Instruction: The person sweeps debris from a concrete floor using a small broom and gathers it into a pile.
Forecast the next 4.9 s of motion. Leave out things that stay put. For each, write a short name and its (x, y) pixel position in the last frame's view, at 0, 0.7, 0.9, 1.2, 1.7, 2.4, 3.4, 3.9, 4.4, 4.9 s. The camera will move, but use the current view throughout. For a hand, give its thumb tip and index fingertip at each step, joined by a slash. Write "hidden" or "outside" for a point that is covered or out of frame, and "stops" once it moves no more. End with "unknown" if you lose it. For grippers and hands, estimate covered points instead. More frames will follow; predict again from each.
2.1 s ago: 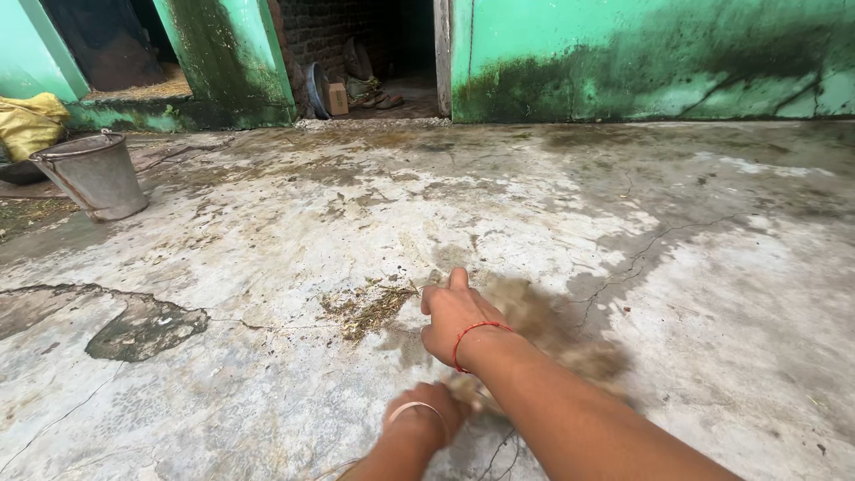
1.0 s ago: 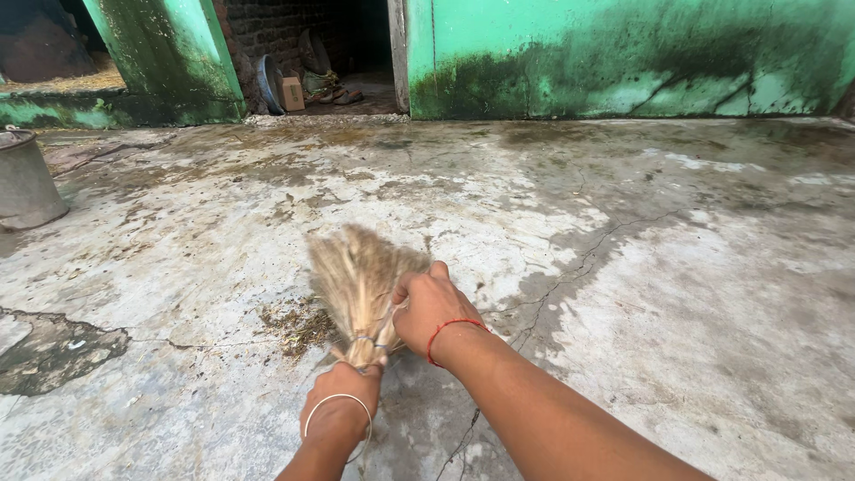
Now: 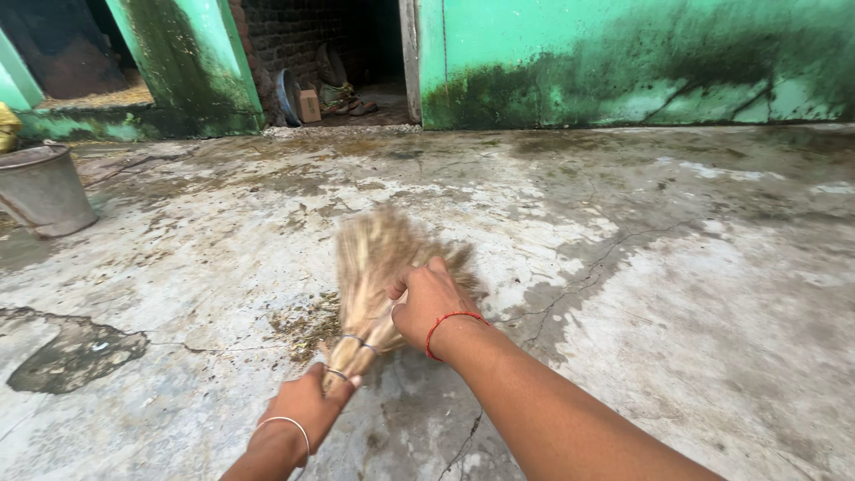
small straw broom: (374, 307) (285, 289) (350, 223) (530, 266) (756, 396) (619, 220) (417, 232) (644, 292) (443, 199) (618, 263)
left hand: (349, 377)/(315, 376) (282, 336)/(252, 362) (372, 299)/(385, 295) (414, 325)/(421, 329) (484, 330)/(471, 348) (484, 227)/(471, 248) (425, 266)/(419, 266) (481, 246)/(474, 254) (434, 209)/(430, 216) (376, 179)/(360, 182)
right hand: (407, 313)/(397, 297) (387, 295)/(404, 297) (347, 274)/(371, 323) (485, 298)/(501, 303) (561, 358)/(566, 362) (593, 293)/(600, 297) (465, 308)/(481, 311) (588, 361)/(598, 365) (475, 238)/(491, 242) (560, 283)/(559, 282)

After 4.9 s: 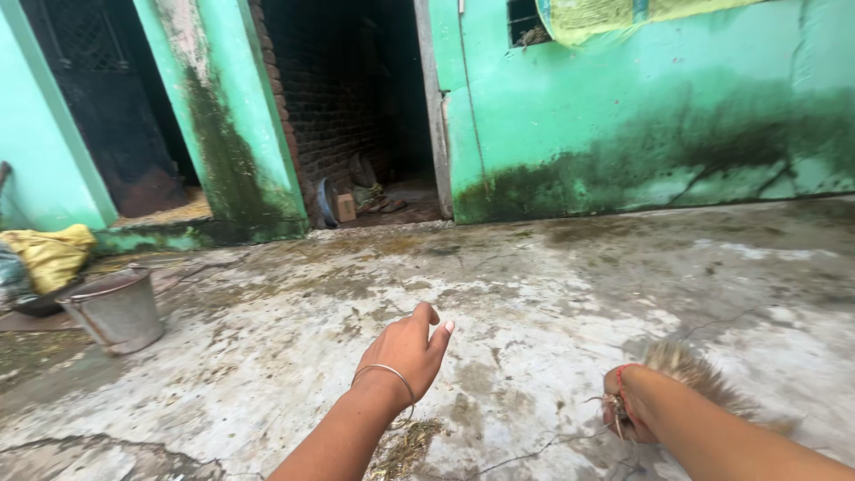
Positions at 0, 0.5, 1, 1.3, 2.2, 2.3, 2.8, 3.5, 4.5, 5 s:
small straw broom: (681, 377) (522, 292) (693, 399) (555, 355) (565, 384) (556, 362) (845, 427) (554, 315) (495, 329) (788, 359)
left hand: (447, 324)/(429, 323) (509, 321)/(481, 320) (568, 347)/(540, 341) (564, 346)/(539, 341) (564, 333)/(534, 329) (567, 331)/(537, 324) (545, 344)/(517, 327) (533, 341)/(510, 332) (483, 340)/(460, 335) (556, 340)/(536, 344)
right hand: (622, 398)/(621, 398) (535, 350)/(550, 356) (643, 427)/(659, 431) (598, 394)/(612, 401) (598, 411)/(613, 410) (591, 387)/(603, 392) outside (614, 343)/(617, 346) (531, 371)/(546, 367) (723, 375)/(722, 391)

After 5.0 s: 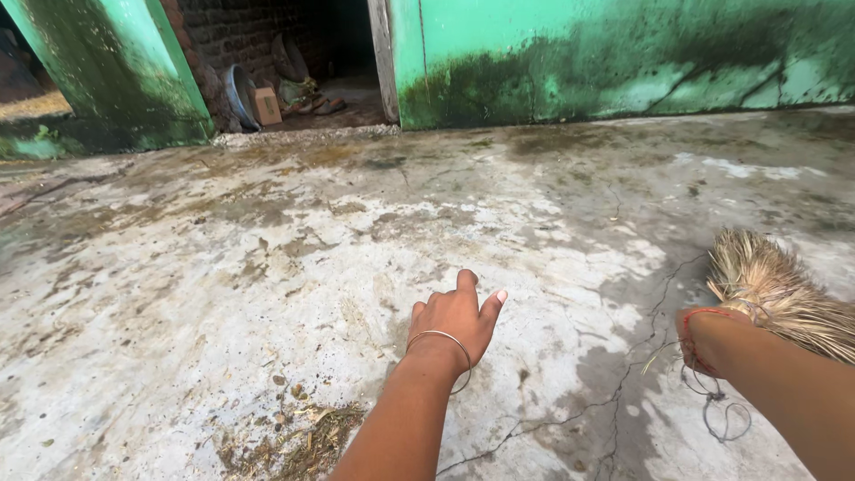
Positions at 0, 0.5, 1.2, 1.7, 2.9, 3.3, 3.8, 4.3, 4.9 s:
small straw broom: (761, 297) (390, 274) (667, 241) (379, 251) (34, 263) (170, 338) (370, 330) (443, 396) outside
left hand: (499, 297)/(472, 296) (411, 327)/(392, 326) (485, 296)/(464, 297) (422, 296)/(403, 298) (240, 216)/(247, 239) (306, 271)/(290, 329) (306, 355)/(282, 370) (315, 334)/(302, 349) (284, 315)/(283, 313)
right hand: (683, 311)/(679, 329) (440, 336)/(459, 336) (622, 284)/(632, 299) (454, 283)/(466, 287) (266, 313)/(292, 287) (301, 377)/(351, 343) (426, 348)/(426, 292) (490, 366)/(510, 329) outside/(285, 451)

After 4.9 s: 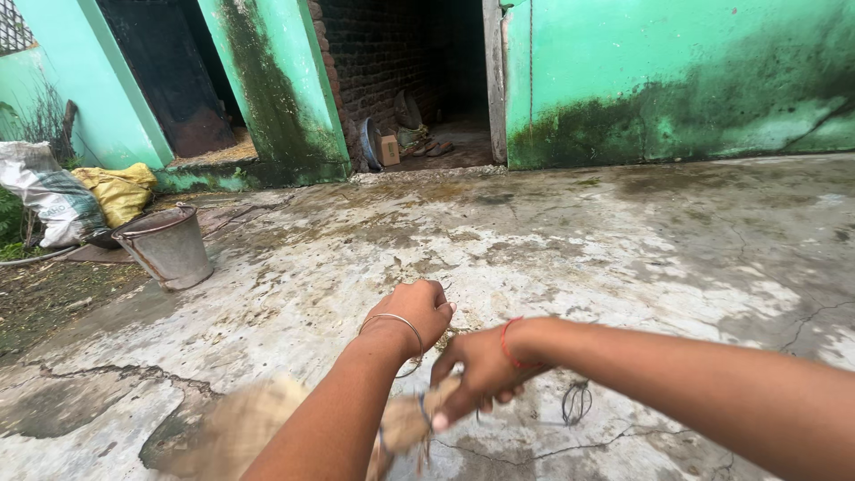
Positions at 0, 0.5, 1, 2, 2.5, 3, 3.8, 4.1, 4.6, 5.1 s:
small straw broom: (381, 430) (448, 299) outside (257, 414) outside (240, 403) outside outside hidden outside
left hand: (448, 311)/(442, 313) (407, 331)/(398, 333) (329, 342)/(329, 341) (116, 423)/(119, 412) (33, 474)/(26, 464) outside outside outside unknown
right hand: (440, 429)/(443, 405) (483, 336)/(502, 313) outside (325, 446)/(299, 415) outside (277, 433)/(269, 405) outside outside unknown

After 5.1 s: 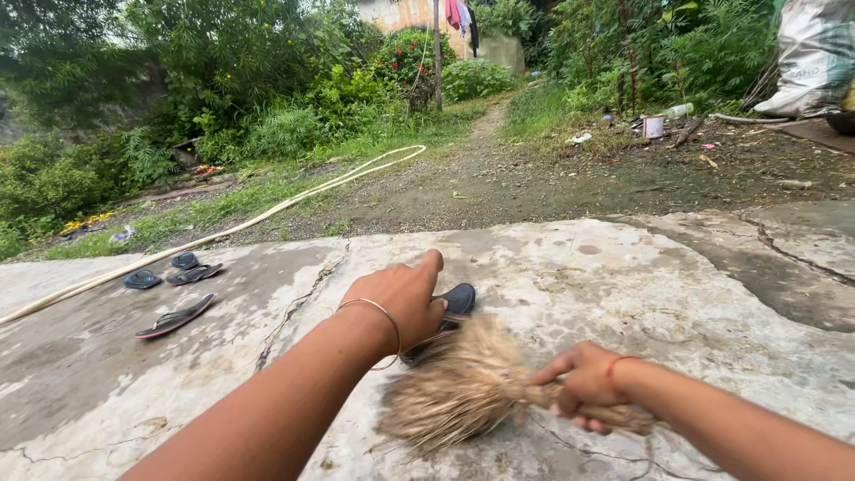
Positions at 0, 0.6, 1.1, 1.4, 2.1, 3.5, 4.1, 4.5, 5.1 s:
small straw broom: (488, 387) (614, 292) (807, 347) (699, 301) (656, 230) (653, 229) (509, 206) (477, 224) (462, 247)
left hand: (438, 305)/(429, 274) (602, 274)/(582, 242) (683, 300)/(668, 260) (656, 274)/(667, 242) (564, 252)/(563, 216) (501, 239)/(500, 221) (463, 265)/(468, 251) (438, 284)/(437, 274) (416, 356)/(405, 341)
right hand: (563, 413)/(530, 386) (639, 352)/(627, 312) outside/(846, 366) (760, 361)/(739, 322) (749, 259)/(711, 236) (651, 267)/(651, 249) (541, 231)/(527, 217) (508, 250)/(495, 237) (487, 267)/(478, 254)

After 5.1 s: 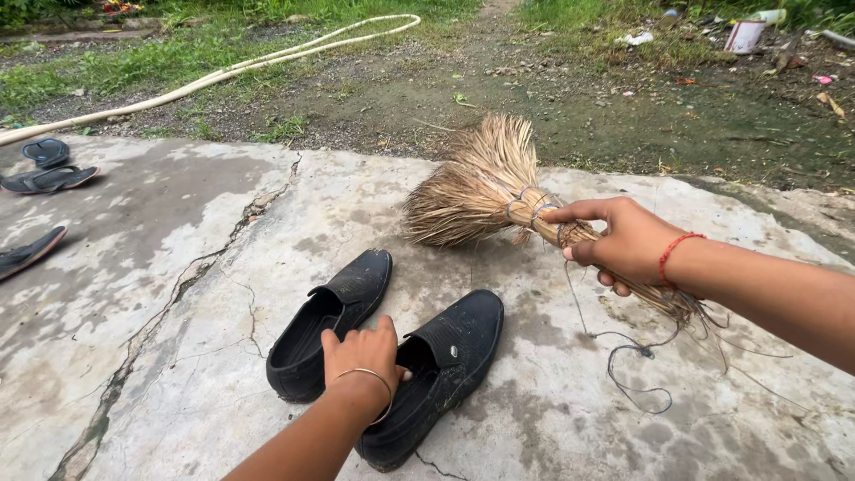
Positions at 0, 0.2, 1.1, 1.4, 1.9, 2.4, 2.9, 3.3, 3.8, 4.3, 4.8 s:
small straw broom: (514, 203) (509, 207) (506, 202) (464, 240) (424, 333) (300, 343) (408, 238) (264, 343) (418, 207) (337, 273) (409, 207)
black loafer, left foot: (327, 325) (327, 325) (312, 301) (233, 264) (165, 268) (73, 266) (12, 343) (71, 318) (155, 311) (195, 301) (210, 329)
black loafer, right foot: (434, 374) (434, 374) (382, 331) (319, 285) (265, 283) (205, 276) (151, 336) (190, 307) (248, 315) (281, 307) (288, 334)
left hand: (403, 374)/(385, 342) (396, 365)/(383, 353) (339, 315)/(327, 319) (271, 270)/(256, 279) (203, 270)/(186, 285) (145, 278)/(130, 295) (87, 338)/(71, 356) (128, 321)/(117, 342) (196, 321)/(187, 338) (233, 307)/(222, 322) (252, 333)/(240, 339)
right hand: (561, 255)/(541, 221) (556, 256)/(538, 222) (573, 263)/(564, 210) (540, 299)/(530, 242) (540, 342)/(495, 303) (382, 376)/(353, 318) (411, 292)/(409, 261) (313, 341)/(298, 318) (411, 246)/(406, 232) (373, 318)/(355, 313) (424, 298)/(424, 257)

